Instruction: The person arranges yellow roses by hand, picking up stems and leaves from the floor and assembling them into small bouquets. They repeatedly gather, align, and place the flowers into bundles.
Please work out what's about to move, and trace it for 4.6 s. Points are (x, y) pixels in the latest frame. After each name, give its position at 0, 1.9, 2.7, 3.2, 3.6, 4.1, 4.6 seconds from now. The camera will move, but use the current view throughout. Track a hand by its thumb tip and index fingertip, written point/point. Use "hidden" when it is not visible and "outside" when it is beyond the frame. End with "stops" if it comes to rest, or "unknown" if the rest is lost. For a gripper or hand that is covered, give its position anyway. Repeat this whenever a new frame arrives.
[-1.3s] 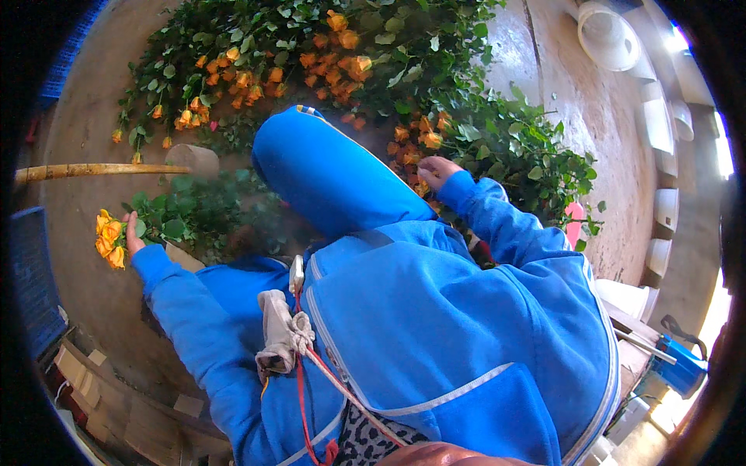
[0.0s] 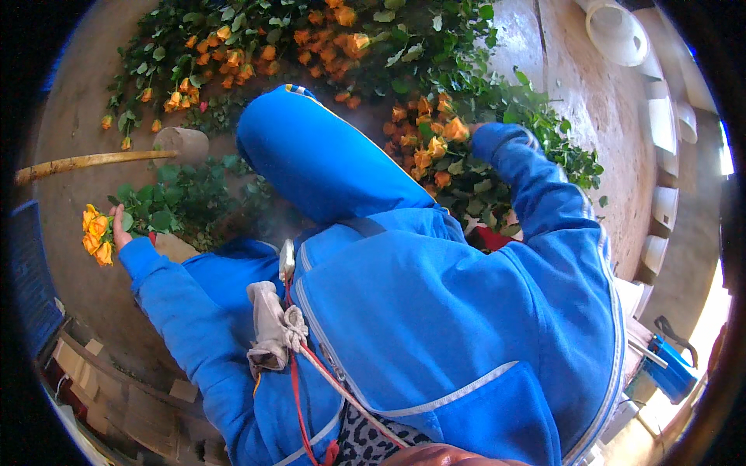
bunch of yellow roses: (152, 214) (121, 206) (139, 354) (226, 318) (230, 314) hidden hidden
left hand: (119, 210)/(116, 205) (134, 184)/(118, 187) (130, 345)/(124, 338) (234, 288)/(230, 286) (247, 285)/(243, 278) (202, 309)/(194, 303) (169, 295)/(158, 284)

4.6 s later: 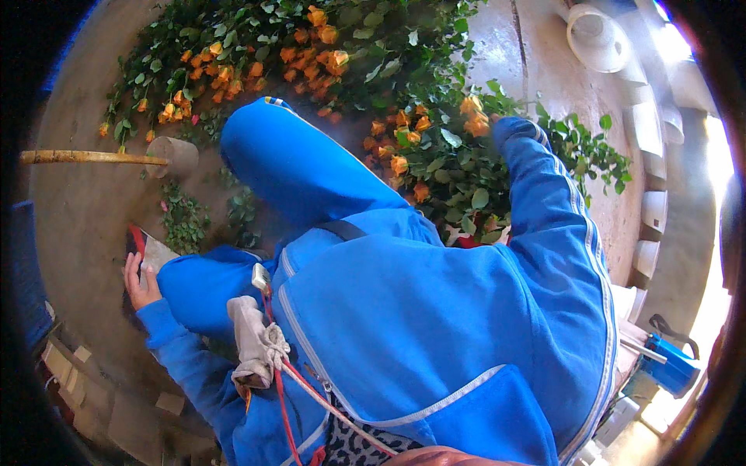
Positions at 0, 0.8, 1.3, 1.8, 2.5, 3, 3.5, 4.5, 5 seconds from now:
bunch of yellow roses: hidden hidden hidden (123, 195) (145, 187) (146, 182) (143, 188) (177, 358) (217, 320)
left hand: (145, 268)/(136, 255) (144, 214)/(135, 195) unknown

